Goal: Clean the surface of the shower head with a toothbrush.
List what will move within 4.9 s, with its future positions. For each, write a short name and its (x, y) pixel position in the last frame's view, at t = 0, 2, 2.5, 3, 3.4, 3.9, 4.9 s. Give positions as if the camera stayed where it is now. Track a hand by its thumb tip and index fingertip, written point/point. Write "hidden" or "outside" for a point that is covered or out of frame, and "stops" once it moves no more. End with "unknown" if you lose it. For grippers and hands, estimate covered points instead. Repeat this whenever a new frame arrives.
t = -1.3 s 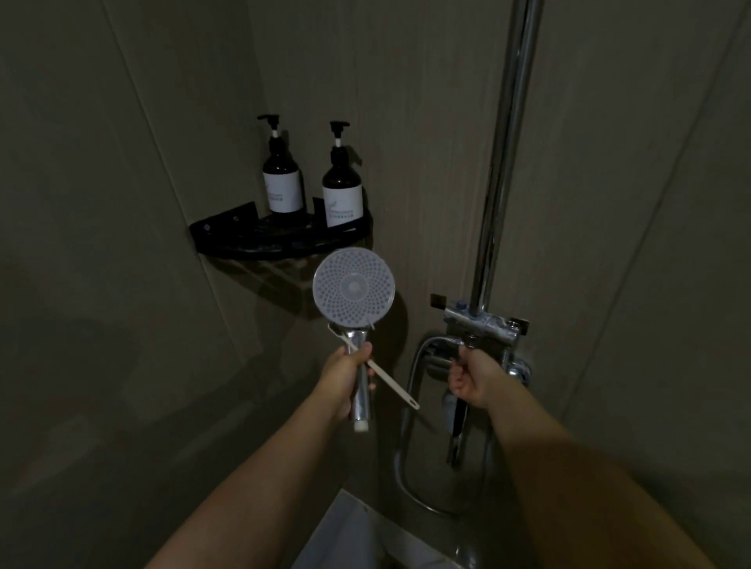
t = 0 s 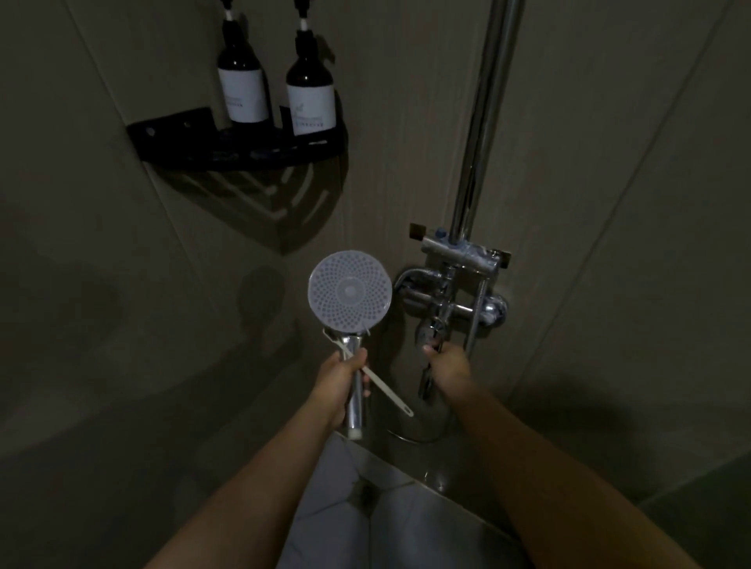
round chrome shower head: (351, 304) (332, 358) (330, 354) (289, 302) (248, 214) (238, 131) (220, 123)
white toothbrush: (371, 374) hidden hidden (393, 357) (340, 194) (281, 64) (208, 143)
left hand: (365, 352)/(364, 358) (345, 394)/(344, 407) (343, 390)/(341, 400) (306, 344)/(304, 352) (274, 267)/(267, 276) (265, 207)/(252, 213) (251, 204)/(240, 213)

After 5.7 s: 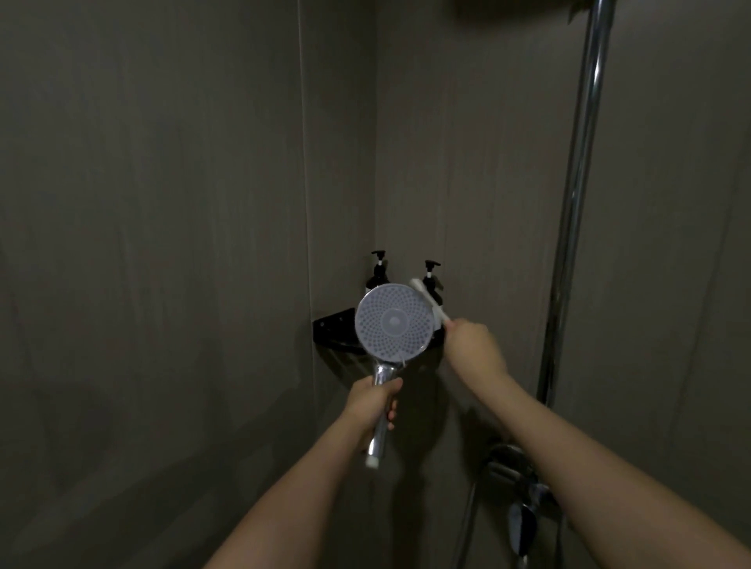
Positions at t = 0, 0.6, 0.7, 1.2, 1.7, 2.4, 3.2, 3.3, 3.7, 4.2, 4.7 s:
white toothbrush: (442, 316) (426, 327) (409, 353) (412, 330) (464, 321) (422, 352) (466, 339) (430, 375) (447, 334) (425, 341) (410, 361)
right hand: (454, 328)/(449, 336) (443, 336)/(444, 343) (428, 353)/(431, 360) (429, 333)/(431, 340) (466, 327)/(467, 336) (439, 350)/(447, 363) (471, 344)/(477, 360) (444, 368)/(450, 385) (448, 343)/(451, 361) (435, 346)/(437, 373) (426, 354)/(423, 374)

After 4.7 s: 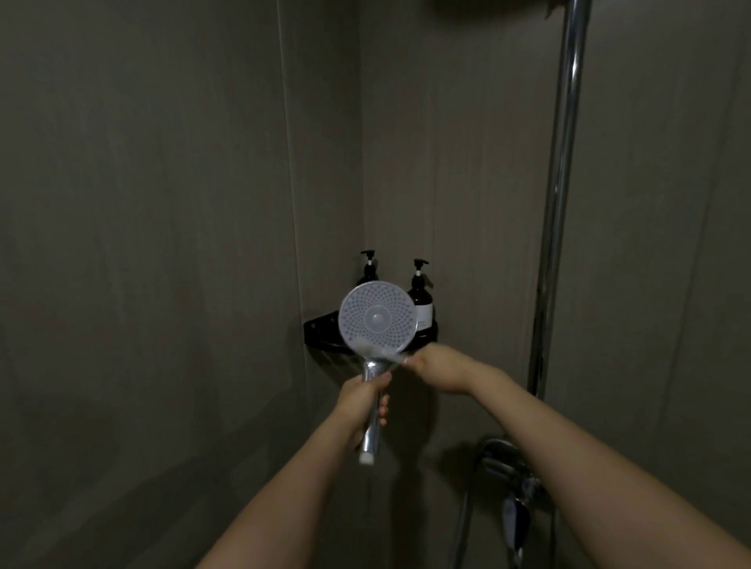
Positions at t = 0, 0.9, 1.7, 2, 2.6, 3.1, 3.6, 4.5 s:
round chrome shower head: (377, 331) (376, 330) (385, 335) (380, 328) (377, 303) (374, 302) (371, 300) (356, 307)
white toothbrush: (399, 359) (414, 295) (398, 299) (388, 335) (407, 388) (416, 338) (413, 371) (398, 406)
left hand: (389, 377)/(390, 379) (389, 378)/(388, 378) (395, 385)/(389, 390) (377, 356)/(393, 383) (342, 321)/(393, 348) (342, 323)/(393, 351) (340, 321)/(389, 346) (358, 341)/(378, 355)
right hand: (414, 352)/(412, 371) (416, 308)/(413, 318) (399, 315)/(398, 322) (397, 319)/(392, 336) (415, 379)/(444, 386) (419, 339)/(440, 360) (417, 372)/(442, 385) (407, 395)/(420, 394)

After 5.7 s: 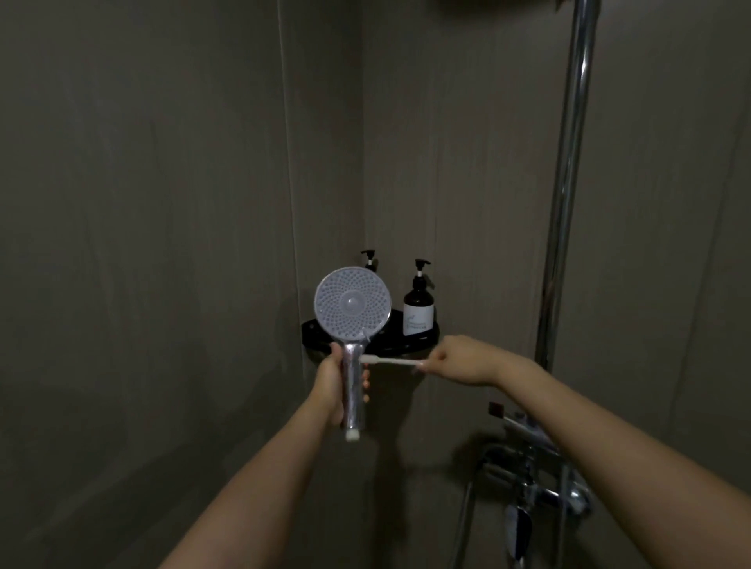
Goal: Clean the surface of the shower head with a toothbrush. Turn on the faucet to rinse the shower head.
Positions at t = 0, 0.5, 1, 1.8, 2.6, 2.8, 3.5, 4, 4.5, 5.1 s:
round chrome shower head: (353, 316) (377, 324) (373, 318) (320, 264) (330, 266) (350, 285) (404, 422) (421, 510) (439, 550) outside
white toothbrush: (408, 363) (422, 311) (454, 273) (370, 323) (364, 336) (364, 336) (364, 336) (364, 336) hidden hidden
left hand: (338, 340)/(372, 362) (358, 345)/(389, 375) (368, 357)/(381, 373) (325, 294)/(337, 305) (335, 297)/(347, 307) (354, 318)/(370, 326) (415, 469)/(428, 464) (430, 561)/(443, 558) outside outside
right hand: (415, 366)/(436, 386) (423, 319)/(430, 334) (455, 279)/(448, 297) (383, 319)/(381, 325) (358, 296)/(353, 310) (355, 307)/(352, 323) (413, 456)/(409, 468) (428, 546)/(430, 564) outside (520, 545)/(534, 540)

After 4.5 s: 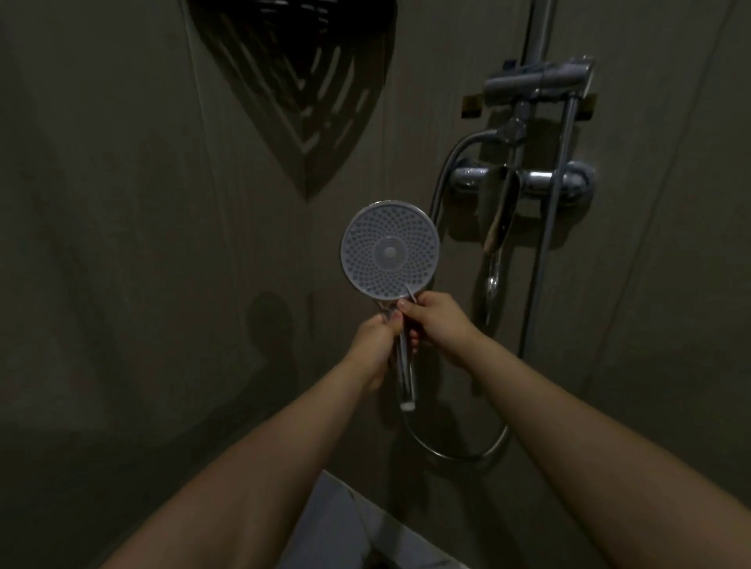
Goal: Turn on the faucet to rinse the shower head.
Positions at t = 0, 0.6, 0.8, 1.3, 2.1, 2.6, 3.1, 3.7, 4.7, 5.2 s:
round chrome shower head: (392, 265) (404, 313) (424, 332) (452, 340) (451, 345) (448, 344) (461, 351) (438, 341) (428, 351) (430, 370)
left hand: (400, 314)/(414, 313) (399, 355)/(405, 369) (409, 366)/(414, 384) (436, 370)/(435, 388) (433, 370)/(428, 388) (431, 346)/(406, 378) (450, 382)/(456, 331) (452, 375)/(482, 346) (419, 352)/(419, 349) (412, 347)/(417, 360)
right hand: (398, 303)/(401, 315) (503, 212)/(516, 238) (502, 206)/(486, 220) (495, 214)/(489, 213) (502, 205)/(492, 214) (463, 339)/(480, 329) (487, 355)/(482, 362) (476, 337)/(463, 352) (443, 335)/(464, 332) (449, 336)/(443, 352)

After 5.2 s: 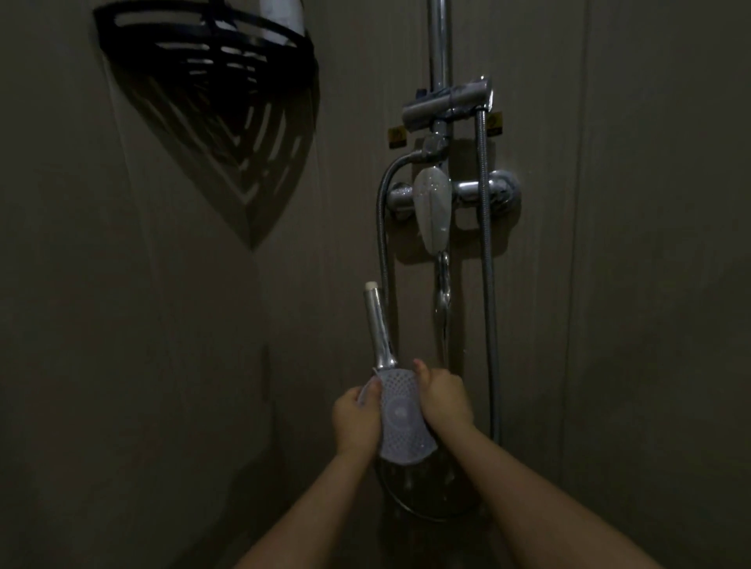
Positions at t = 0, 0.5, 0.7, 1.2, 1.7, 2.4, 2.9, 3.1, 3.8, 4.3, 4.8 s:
round chrome shower head: (399, 404) (352, 428) (344, 417) (405, 409) (439, 404) (437, 405) (413, 421) (423, 427) (434, 430) (435, 412) (421, 388)
left hand: (375, 379)/(382, 394) (349, 384)/(337, 380) (360, 395)/(340, 357) (394, 410)/(379, 378) (452, 395)/(437, 366) (460, 407)/(444, 363) (382, 369)/(375, 395) (384, 384)/(382, 412) (403, 395)/(407, 419) (412, 400)/(422, 401) (394, 395)/(409, 400)
right hand: (413, 361)/(411, 382) (359, 416)/(364, 420) (358, 420)/(353, 414) (401, 418)/(405, 406) (449, 398)/(432, 389) (464, 376)/(452, 397) (411, 405)/(424, 398) (450, 384)/(442, 400) (432, 416)/(434, 402) (447, 409)/(437, 387) (432, 445)/(431, 433)

